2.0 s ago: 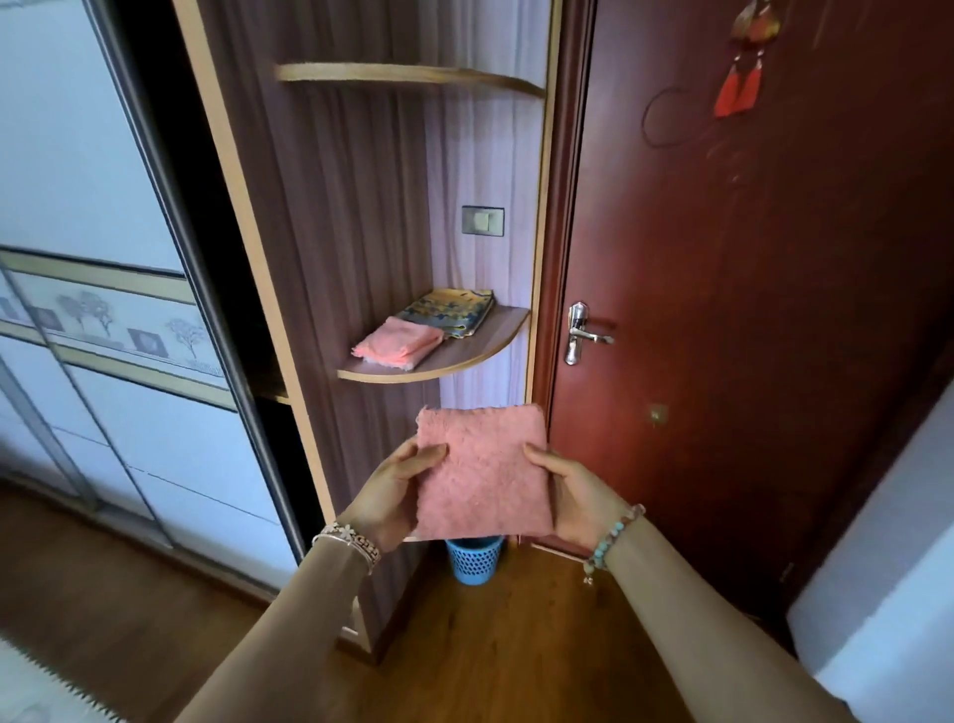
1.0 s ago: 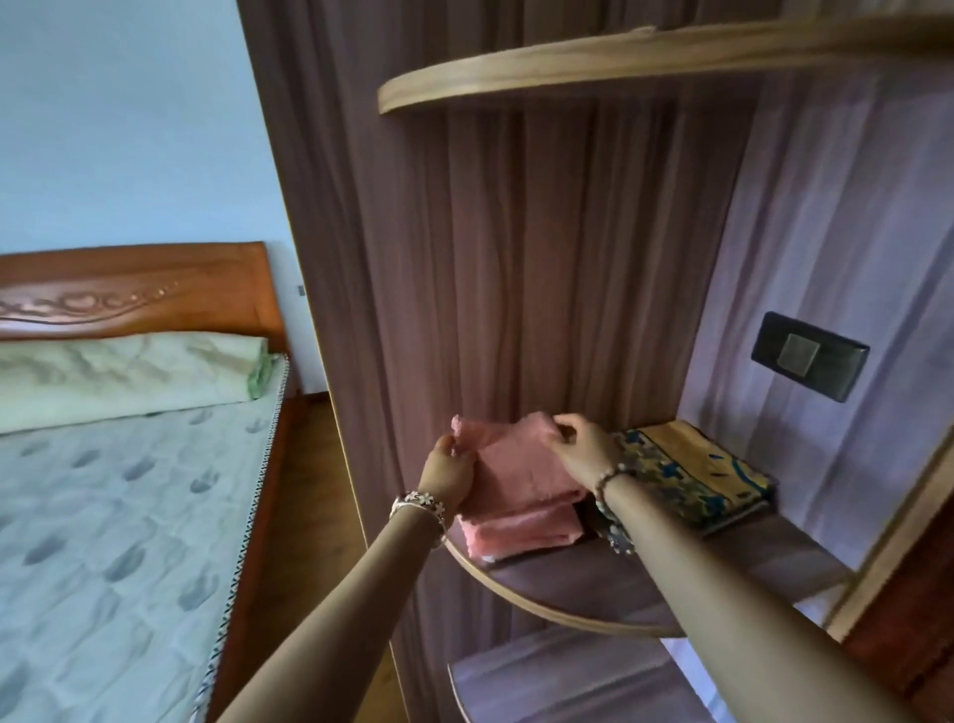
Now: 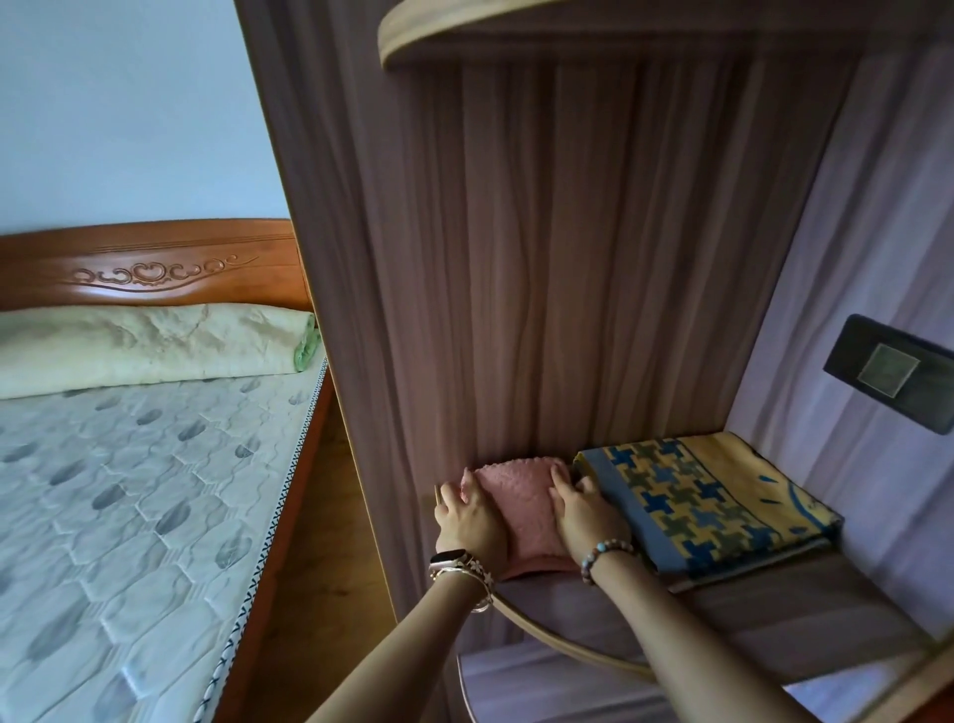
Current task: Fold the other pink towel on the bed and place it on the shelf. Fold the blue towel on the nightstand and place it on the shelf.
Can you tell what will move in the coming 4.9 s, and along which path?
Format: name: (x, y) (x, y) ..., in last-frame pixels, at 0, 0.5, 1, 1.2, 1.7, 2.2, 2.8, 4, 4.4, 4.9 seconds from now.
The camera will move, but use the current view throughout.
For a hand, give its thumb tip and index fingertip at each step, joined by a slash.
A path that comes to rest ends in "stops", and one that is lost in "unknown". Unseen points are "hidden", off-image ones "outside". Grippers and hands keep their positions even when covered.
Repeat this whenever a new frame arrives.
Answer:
pink towel: (525, 510) (509, 496) (509, 496) hidden hidden hidden hidden hidden hidden hidden
left hand: (477, 502)/(466, 467) (340, 379)/(369, 377) outside unknown
right hand: (552, 487)/(553, 461) (490, 362)/(473, 364) outside outside outside outside unknown

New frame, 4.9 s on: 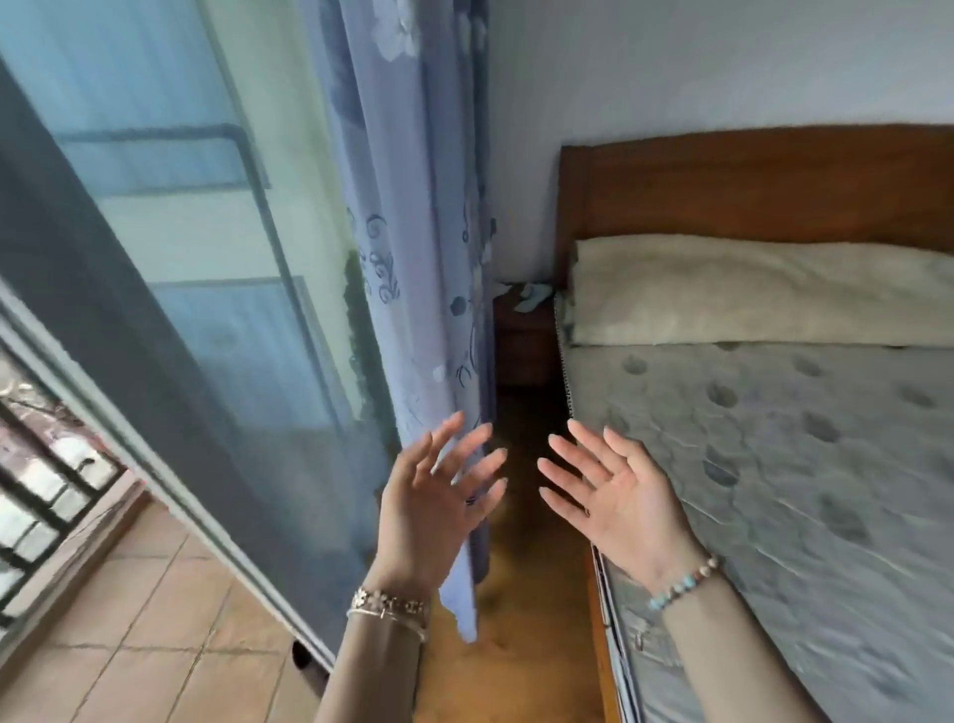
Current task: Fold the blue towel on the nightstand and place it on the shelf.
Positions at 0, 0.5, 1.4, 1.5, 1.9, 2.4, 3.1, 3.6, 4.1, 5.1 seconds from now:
light blue-green towel: (532, 297) (532, 297) (532, 297) (532, 297) (532, 297) (532, 297) (531, 297) (529, 303) (513, 263) (508, 296)
left hand: (437, 438)/(471, 420) (527, 274)/(550, 269) (523, 189)/(535, 189) (521, 189)/(531, 188) (509, 182)/(517, 181) (506, 190)/(513, 191) (525, 277)/(520, 282) (520, 287)/(519, 290) (502, 254)/(499, 257) (488, 290)/(485, 290)
right hand: (599, 436)/(559, 428) (612, 291)/(592, 290) (578, 199)/(567, 198) (573, 198)/(564, 196) (551, 180)/(543, 182) (544, 186)/(537, 191) (535, 279)/(532, 280) (534, 282)/(533, 285) (529, 243)/(531, 245) (533, 288)/(533, 290)

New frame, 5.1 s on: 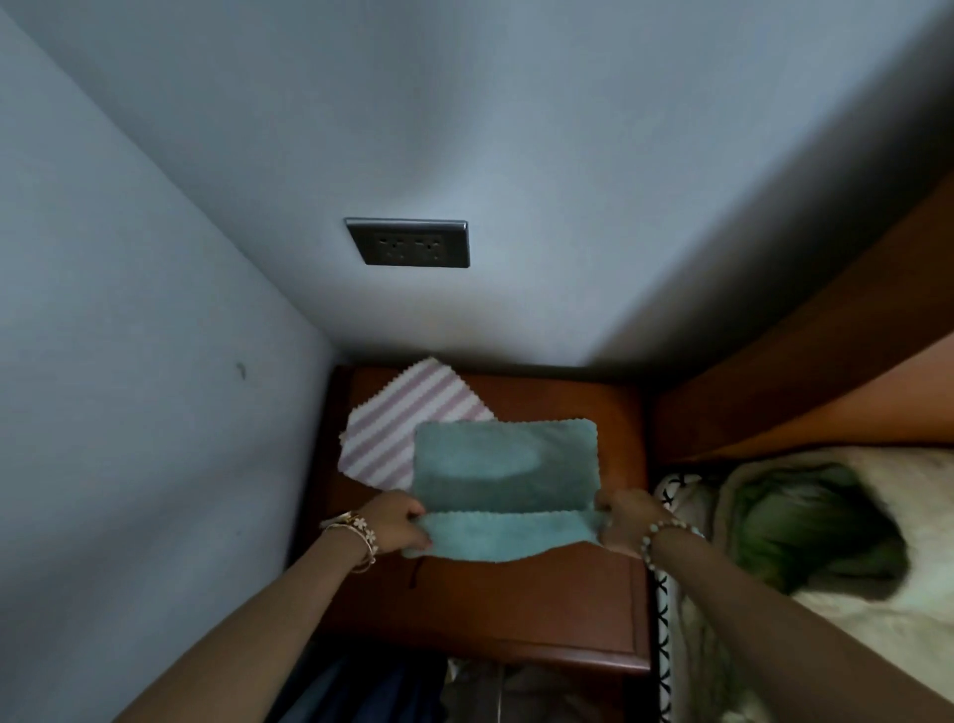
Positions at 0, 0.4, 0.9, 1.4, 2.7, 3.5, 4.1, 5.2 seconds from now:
light blue-green towel: (507, 489) (507, 477) (509, 471) (508, 470) (502, 465) (463, 457) (455, 466) (458, 472)
left hand: (432, 541)/(423, 535) (431, 464)/(426, 455) (429, 431)/(423, 437) (425, 427)/(419, 438) (506, 466)/(510, 429) (423, 440)/(436, 458) (420, 463)/(416, 470) (424, 449)/(424, 462)
right hand: (603, 527)/(598, 519) (585, 468)/(593, 468) (586, 430)/(593, 436) (584, 420)/(595, 427) (553, 430)/(562, 433) (433, 473)/(428, 453) (485, 461)/(495, 420) (479, 447)/(493, 449)

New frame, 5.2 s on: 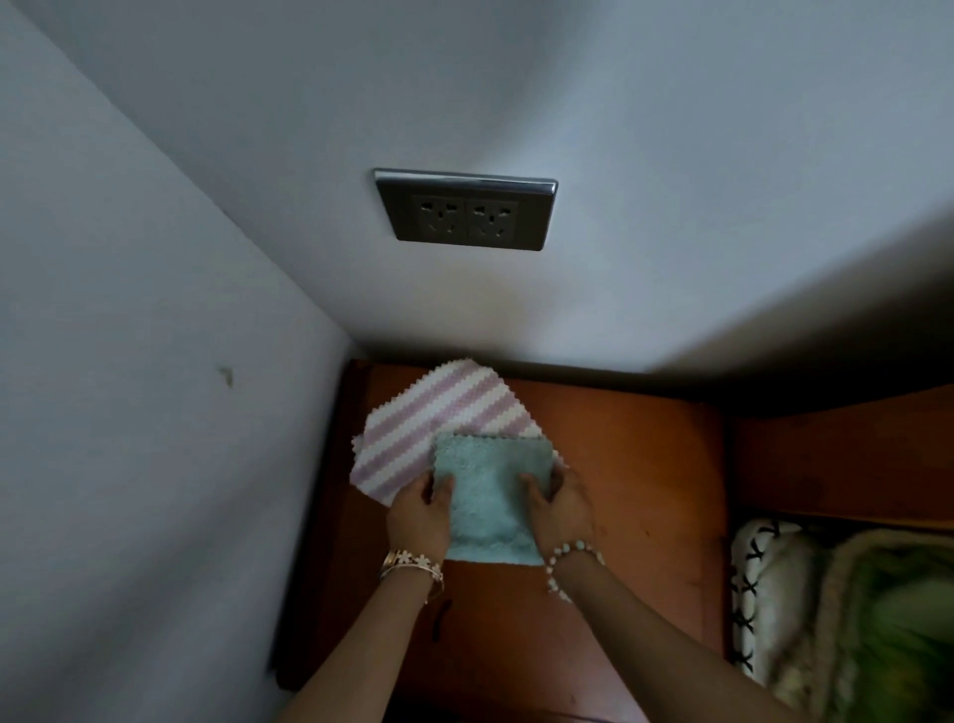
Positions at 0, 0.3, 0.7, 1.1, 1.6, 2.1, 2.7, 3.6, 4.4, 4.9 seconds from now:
light blue-green towel: (493, 498) (507, 496) (517, 476) (612, 461) hidden hidden hidden hidden hidden hidden
left hand: (455, 472)/(454, 486) (488, 466)/(489, 467) (505, 451)/(506, 446) (588, 395)/(591, 393) unknown
right hand: (522, 471)/(536, 472) (527, 454)/(522, 460) (547, 430)/(532, 444) (693, 409)/(655, 424) unknown

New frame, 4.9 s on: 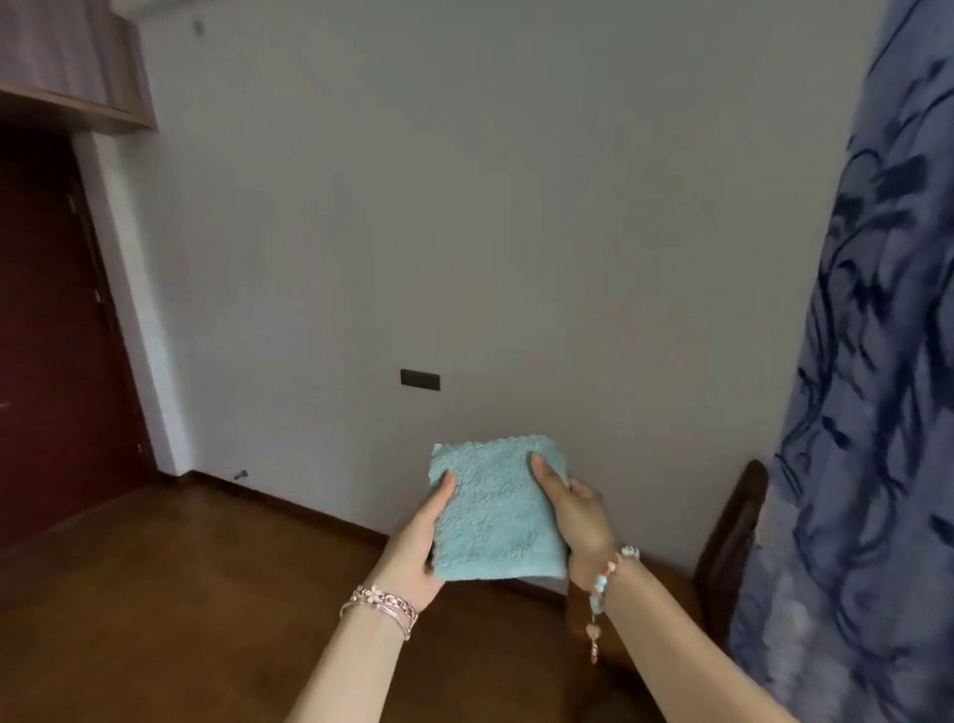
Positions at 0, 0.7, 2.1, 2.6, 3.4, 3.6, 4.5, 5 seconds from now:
light blue-green towel: (498, 508) (362, 413) (54, 368) outside outside outside outside outside
left hand: (464, 479)/(484, 481) (329, 382)/(341, 390) (28, 353)/(38, 356) outside outside outside outside outside
right hand: (528, 460)/(517, 477) (369, 369)/(367, 382) (64, 341)/(62, 350) (7, 333)/(5, 344) outside outside outside outside

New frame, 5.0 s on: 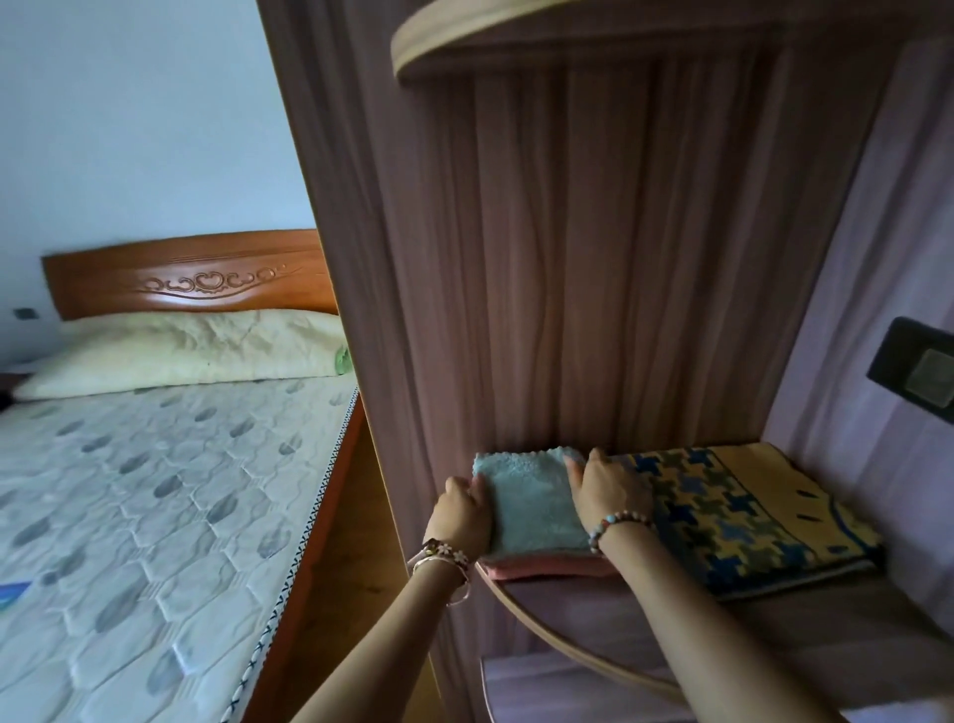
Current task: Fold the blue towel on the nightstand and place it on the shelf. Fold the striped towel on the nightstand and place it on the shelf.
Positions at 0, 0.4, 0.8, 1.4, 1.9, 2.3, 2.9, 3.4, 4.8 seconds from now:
light blue-green towel: (532, 504) (476, 530) hidden hidden hidden hidden hidden hidden hidden
left hand: (477, 472)/(471, 492) (187, 359)/(245, 354) outside unknown
right hand: (573, 452)/(596, 466) (400, 320)/(371, 328) outside outside outside unknown

